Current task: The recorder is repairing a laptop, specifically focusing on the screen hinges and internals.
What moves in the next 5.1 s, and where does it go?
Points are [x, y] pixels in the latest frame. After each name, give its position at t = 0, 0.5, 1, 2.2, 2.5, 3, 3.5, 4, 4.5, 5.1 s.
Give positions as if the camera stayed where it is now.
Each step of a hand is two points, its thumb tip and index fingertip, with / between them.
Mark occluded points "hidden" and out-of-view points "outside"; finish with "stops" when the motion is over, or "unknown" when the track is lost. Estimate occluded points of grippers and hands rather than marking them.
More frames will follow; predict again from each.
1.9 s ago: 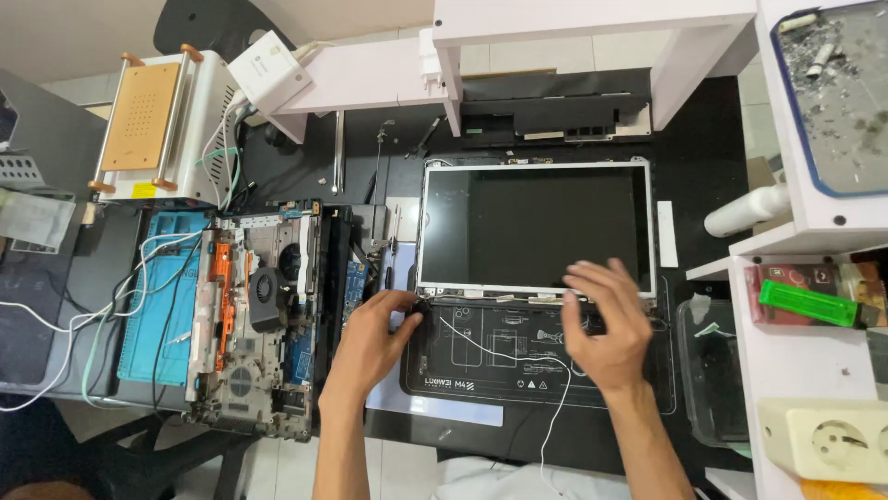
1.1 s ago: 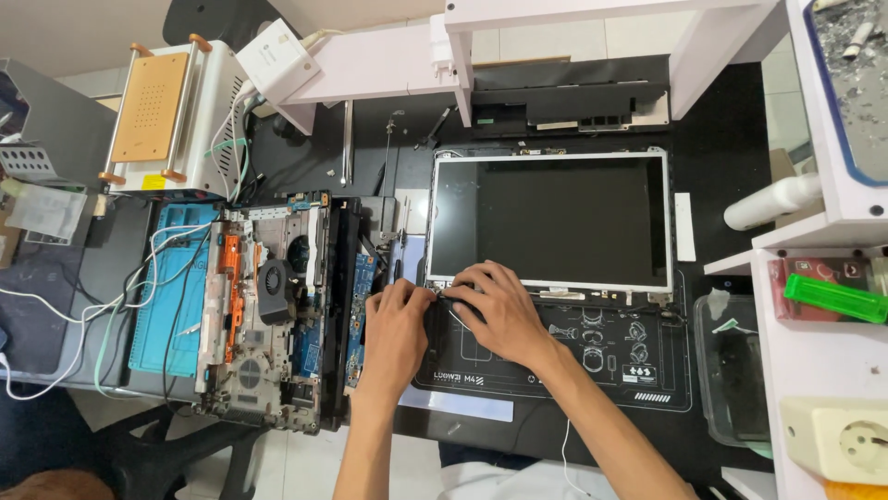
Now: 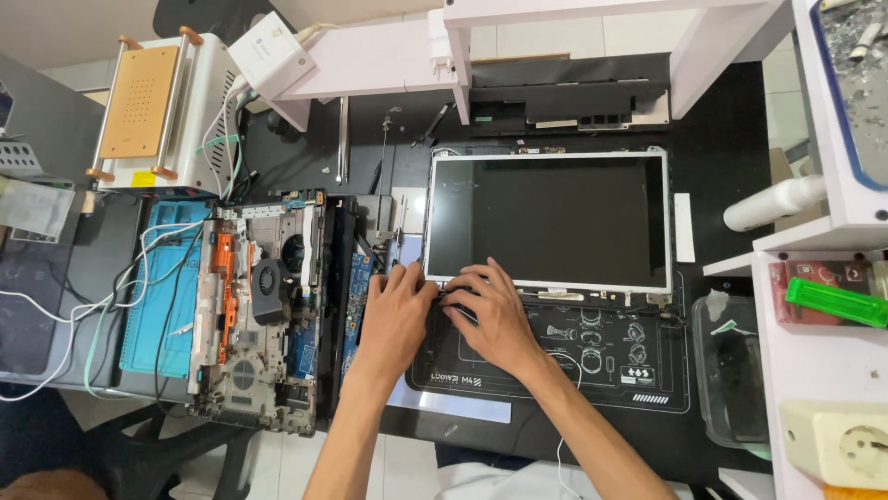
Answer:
thin white antenna wire: [569, 357] [571, 356] [565, 364] [535, 364] [527, 370] [523, 375] [530, 378] [526, 380] [528, 378] [533, 380]
left hand: [419, 306]/[430, 295] [436, 322]/[439, 310] [438, 343]/[433, 303] [454, 358]/[464, 321] [450, 352]/[451, 328] [441, 338]/[432, 314] [437, 336]/[433, 307] [436, 340]/[434, 308] [426, 316]/[423, 299] [438, 298]/[434, 273]
right hand: [448, 313]/[448, 305] [450, 316]/[447, 306] [454, 307]/[441, 297] [447, 309]/[437, 302] [442, 319]/[437, 301] [438, 304]/[435, 298] [436, 302]/[435, 298] [434, 300]/[439, 294] [436, 302]/[442, 291] [642, 314]/[658, 289]

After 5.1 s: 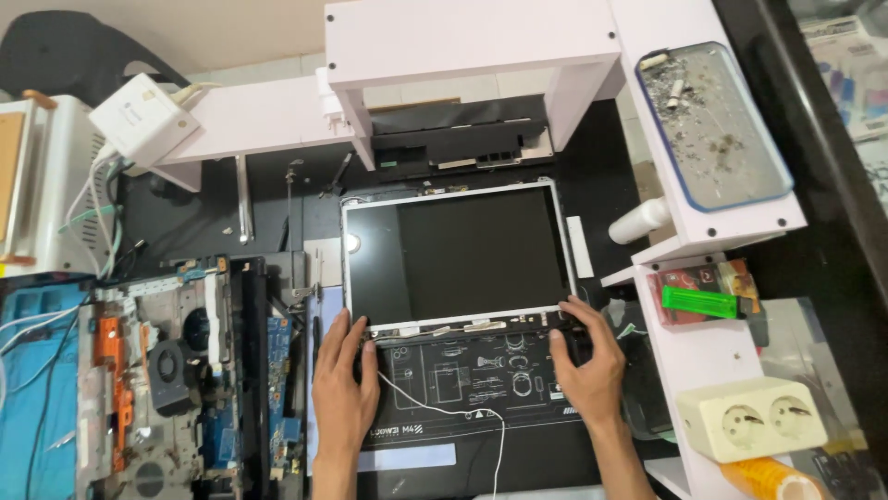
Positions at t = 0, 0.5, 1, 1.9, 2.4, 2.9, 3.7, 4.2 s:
long thin metal hinge bracket: [287, 236] [287, 236] [287, 236] [287, 235] [306, 242] [335, 271] [325, 263] [314, 260]
left hand: [367, 345]/[360, 320] [365, 342]/[357, 319] [319, 371]/[314, 357] [284, 322]/[290, 305] [298, 340]/[305, 326] [321, 372]/[330, 343] [307, 357]/[313, 338] [305, 341]/[302, 332]
right hand: [558, 329]/[568, 304] [569, 326]/[571, 309] [557, 332]/[560, 318] [452, 323]/[445, 315] [449, 321]/[444, 313] [397, 273]/[395, 256] [362, 226]/[361, 193] [361, 224]/[358, 195]

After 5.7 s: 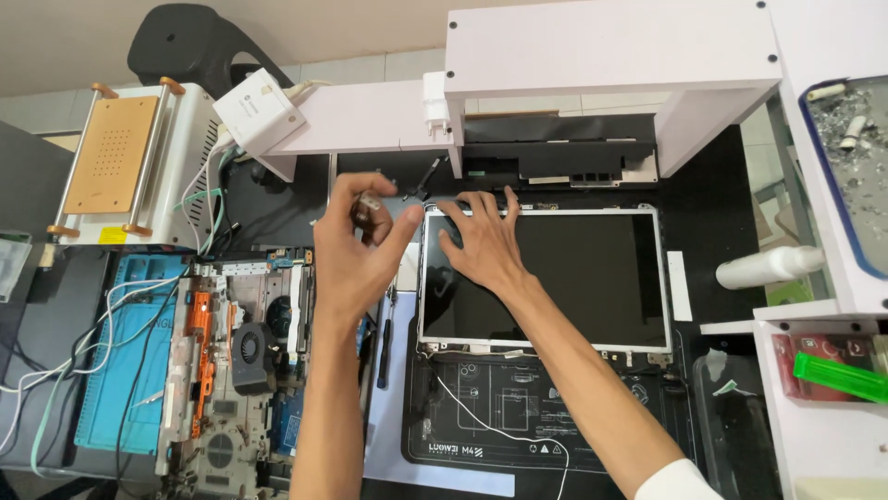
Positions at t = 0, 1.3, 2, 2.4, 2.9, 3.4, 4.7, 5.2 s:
long thin metal hinge bracket: [382, 206] [393, 278] [404, 301] [405, 300] [405, 299] [419, 292] [423, 287] [424, 285]
left hand: [416, 207]/[390, 192] [440, 366]/[439, 350] [425, 203]/[424, 195] [427, 205]/[422, 201] [429, 206]/[421, 207] [412, 289]/[396, 302] [409, 323]/[400, 326] [412, 324]/[405, 328]

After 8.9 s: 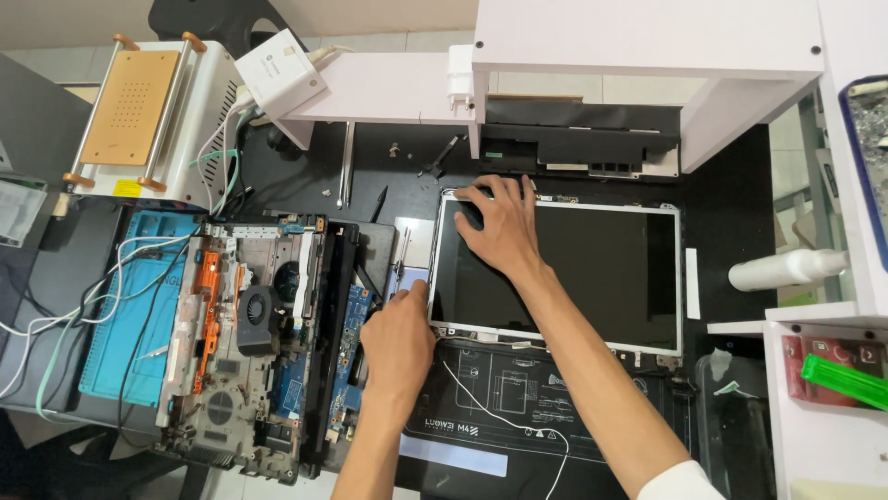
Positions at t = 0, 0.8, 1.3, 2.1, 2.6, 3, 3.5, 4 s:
left hand: [414, 310]/[417, 303] [428, 310]/[422, 309] [425, 313]/[419, 310] [424, 327]/[430, 307] [433, 327]/[427, 291] [434, 330]/[429, 288] [435, 332]/[431, 259] [436, 336]/[432, 259]

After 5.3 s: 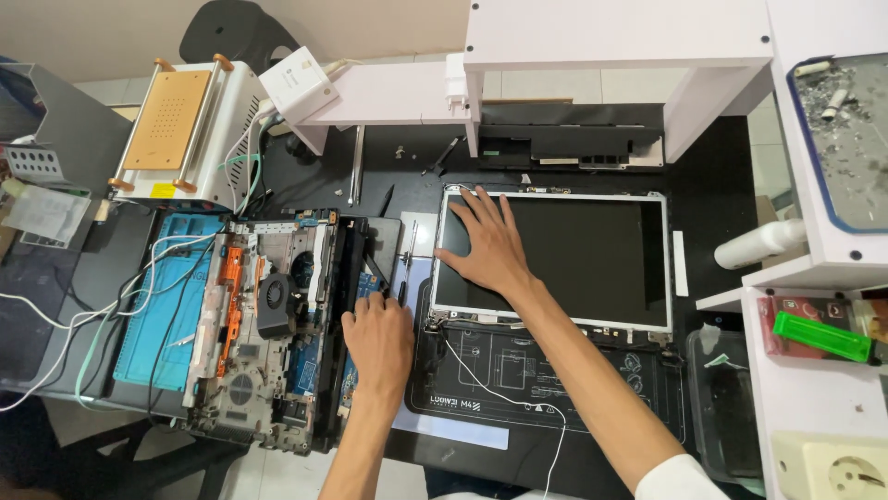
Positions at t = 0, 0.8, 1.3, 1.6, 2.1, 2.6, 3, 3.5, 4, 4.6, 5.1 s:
black-handled precision screwdriver: [405, 281] [467, 218] [524, 191] [535, 181] [534, 183] [530, 186] stops
left hand: [404, 308]/[394, 314] [440, 228]/[439, 222] [490, 200]/[487, 184] [497, 184]/[498, 170] [495, 183]/[493, 173] [489, 187]/[487, 175] [488, 187]/[484, 182] [483, 185]/[481, 177] stops
right hand: [437, 255]/[454, 204] [527, 224]/[526, 192] [576, 198]/[578, 183] [586, 195]/[586, 180] [582, 194]/[587, 174] [564, 204]/[568, 178] [565, 204]/[569, 176] [567, 199]/[577, 180] [573, 197]/[583, 176] [574, 197]/[587, 181] [573, 195]/[584, 184]

